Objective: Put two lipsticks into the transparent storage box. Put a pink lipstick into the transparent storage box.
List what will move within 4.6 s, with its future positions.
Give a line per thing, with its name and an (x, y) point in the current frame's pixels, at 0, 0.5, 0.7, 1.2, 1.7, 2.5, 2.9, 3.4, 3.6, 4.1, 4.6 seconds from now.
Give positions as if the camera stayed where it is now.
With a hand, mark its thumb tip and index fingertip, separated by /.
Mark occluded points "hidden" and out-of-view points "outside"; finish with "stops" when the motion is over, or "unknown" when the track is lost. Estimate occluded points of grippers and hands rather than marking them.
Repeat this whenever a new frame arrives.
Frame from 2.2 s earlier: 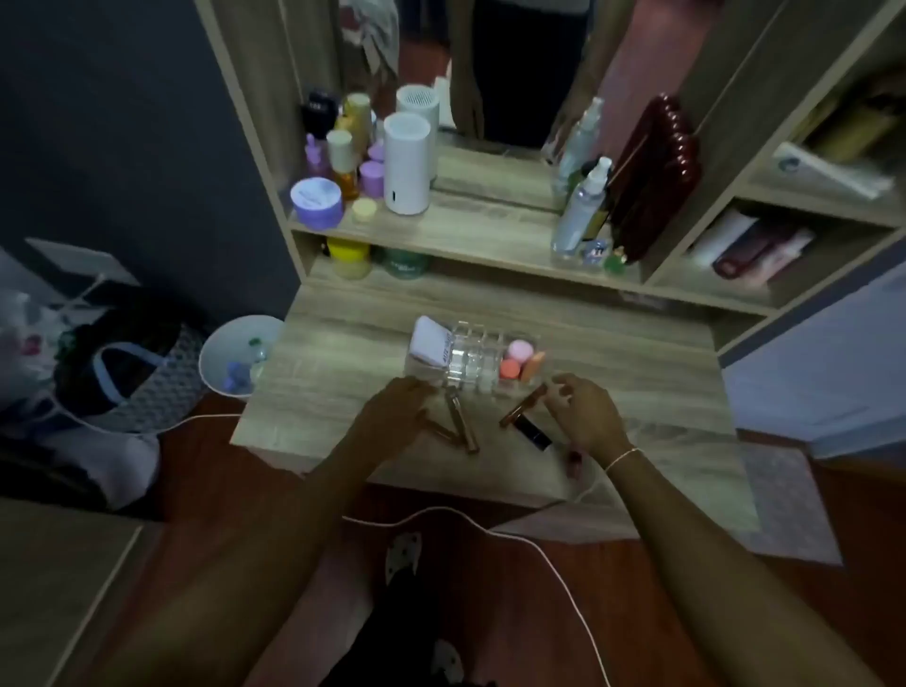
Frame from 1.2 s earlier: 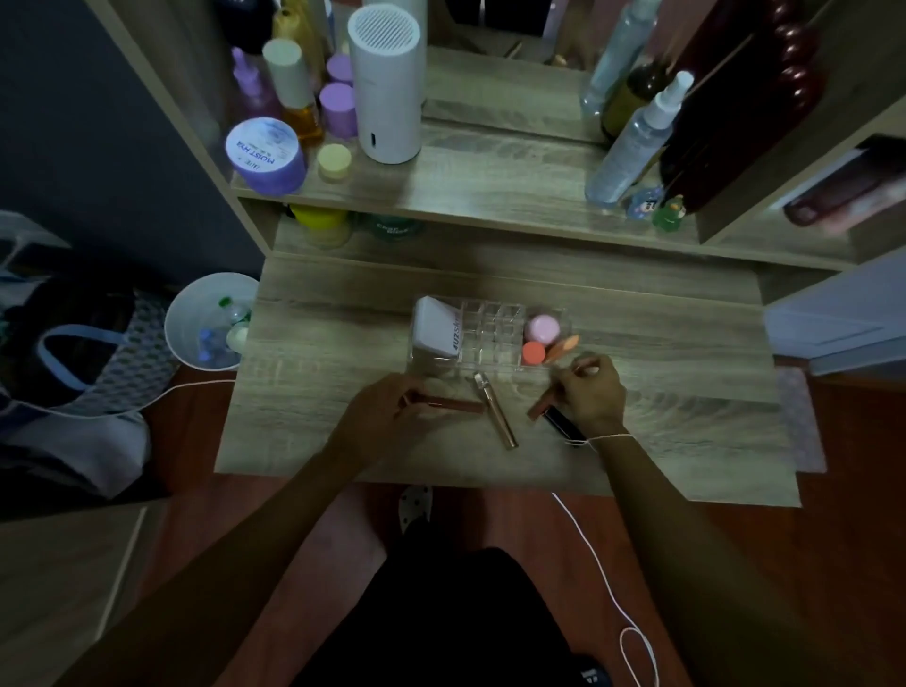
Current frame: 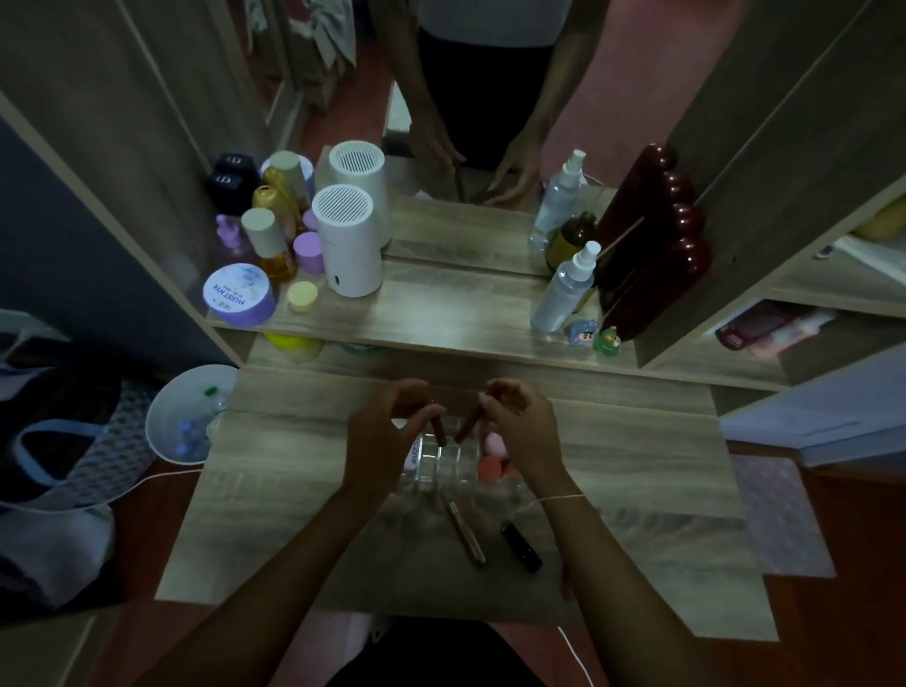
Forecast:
slim brown lipstick: (437, 428) (429, 410) (432, 408) (438, 403) (439, 400) (435, 414) stops
slim brown lipstick: (470, 422) (456, 414) (454, 412) (460, 409) (462, 408) (459, 418) stops
gold lip gloss tube: (466, 530) (466, 530) (466, 530) (466, 530) (466, 530) (466, 530) (480, 548) (466, 535) (455, 532) (414, 501) (423, 431)
pink lipstick: (566, 581) (566, 581) (566, 581) (566, 581) (566, 581) (566, 581) (566, 581) (573, 543) (571, 534) (573, 486) (525, 413)
left hand: (437, 412)/(422, 383) (429, 398)/(425, 381) (434, 409)/(432, 390) (448, 401)/(443, 383) (436, 408)/(429, 381) (457, 520)/(466, 504) (488, 528)/(493, 510) (485, 525)/(460, 495) (468, 527)/(455, 492) (433, 513)/(422, 469) (438, 441)/(432, 419)
right hand: (483, 399)/(487, 386) (458, 413)/(457, 397) (453, 422)/(447, 406) (458, 419)/(456, 399) (476, 413)/(482, 382) (538, 530)/(549, 503) (571, 557)/(585, 540) (567, 552)/(582, 517) (566, 545)/(573, 515) (567, 491)/(567, 478) (518, 422)/(515, 406)

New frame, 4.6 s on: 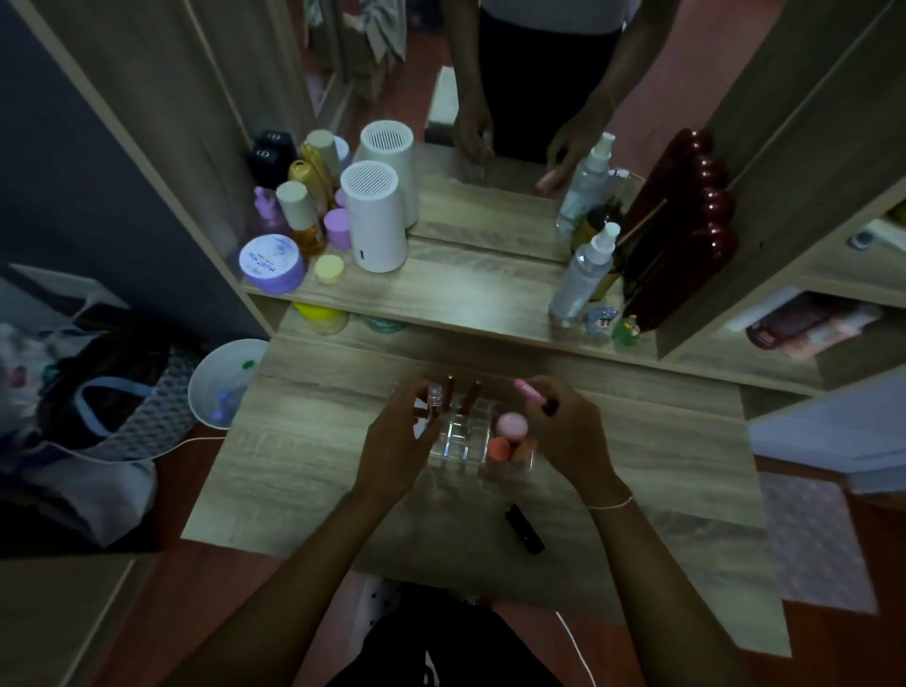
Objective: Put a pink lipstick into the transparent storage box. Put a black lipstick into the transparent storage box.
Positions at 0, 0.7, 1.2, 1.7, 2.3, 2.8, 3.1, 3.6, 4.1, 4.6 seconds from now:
gold lip gloss tube: (433, 405) (436, 418) (441, 423) stops
pink lipstick: (535, 395) (495, 403) stops
black lipstick: (524, 528) (524, 528) (524, 528) (524, 528) (512, 518) (506, 509) (492, 506) (480, 440) (467, 419) (459, 419)
left hand: (446, 414)/(440, 391) (441, 419)/(442, 405) (443, 419)/(444, 408) (441, 433)/(432, 404) (414, 549)/(412, 506) (400, 548)/(400, 487) (388, 533)/(398, 479) (413, 523)/(428, 475) (417, 504)/(428, 459) (417, 514)/(428, 467)
right hand: (527, 403)/(526, 388) (482, 410)/(489, 406) (475, 422)/(484, 404) (480, 415)/(490, 388) (515, 508)/(524, 484) (493, 525)/(496, 499) (472, 515)/(477, 496) (467, 453)/(477, 440) (462, 434)/(463, 418) (456, 428)/(454, 408)

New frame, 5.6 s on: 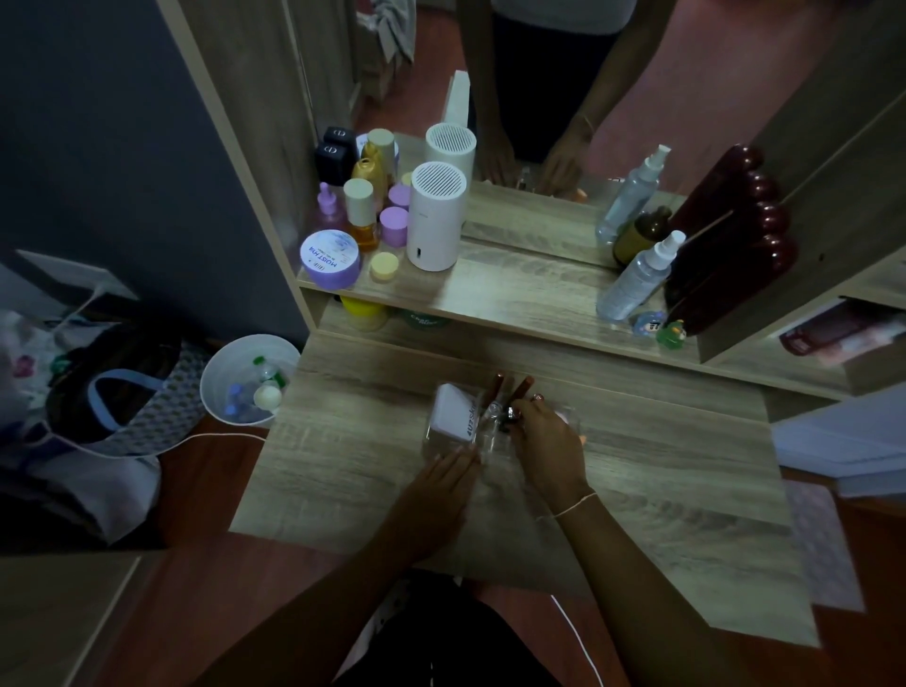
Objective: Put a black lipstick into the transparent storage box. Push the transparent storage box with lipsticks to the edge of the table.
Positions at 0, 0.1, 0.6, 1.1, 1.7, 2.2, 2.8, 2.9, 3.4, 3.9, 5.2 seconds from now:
left hand: (464, 517)/(475, 467) (462, 518)/(474, 468) (465, 514)/(476, 464) (475, 409)/(479, 399) (497, 371)/(498, 363) (494, 379)/(497, 361) (498, 378)/(499, 368) (499, 381)/(498, 374) (497, 386)/(497, 379) (484, 373)/(489, 363) (425, 427)/(427, 403)
right hand: (521, 425)/(514, 416) (523, 424)/(515, 418) (518, 421)/(512, 412) (547, 389)/(552, 370) (518, 382)/(516, 376) (514, 391)/(515, 373) (528, 399)/(531, 367) (537, 403)/(533, 373) (538, 408)/(535, 389) (558, 410)/(560, 377) (577, 459)/(573, 456)

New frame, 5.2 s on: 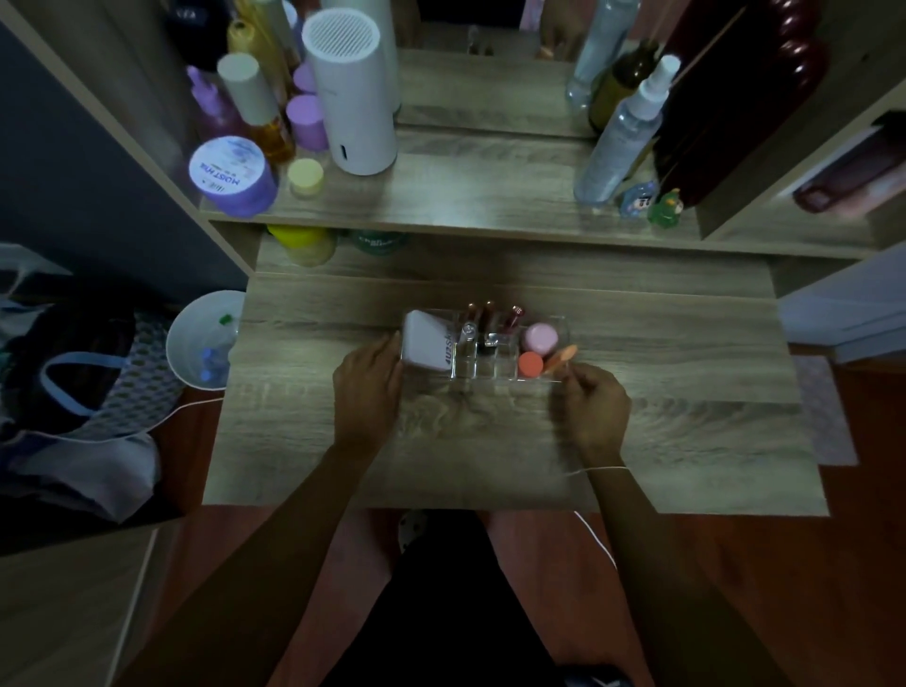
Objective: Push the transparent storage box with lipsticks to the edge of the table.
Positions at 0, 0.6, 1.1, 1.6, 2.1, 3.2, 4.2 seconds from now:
slim brown lipstick: (470, 313) (517, 323) (586, 315) (634, 297) (644, 287) stops
slim brown lipstick: (487, 314) (533, 324) (600, 317) (652, 301) (662, 290) stops
gold lip gloss tube: (467, 337) (516, 344) (587, 335) (637, 317) (645, 305) stops
pink lipstick: (512, 319) (559, 328) (624, 322) (672, 306) (679, 295) stops
black lipstick: (488, 343) (536, 349) (599, 342) (646, 326) (651, 315) stops
transparent storage box: (486, 347) (529, 353) (595, 346) (641, 330) (649, 318) stops
left hand: (395, 362)/(394, 336) (453, 365)/(444, 347) (521, 361)/(512, 344) (576, 343)/(570, 317) (582, 333)/(573, 308) (598, 385)/(567, 342) (538, 462)/(535, 427)
right hand: (568, 370)/(564, 368) (618, 381)/(612, 368) (685, 369)/(676, 357) (722, 355)/(710, 354) (731, 342)/(716, 346) (684, 398)/(700, 373) (634, 472)/(666, 451)

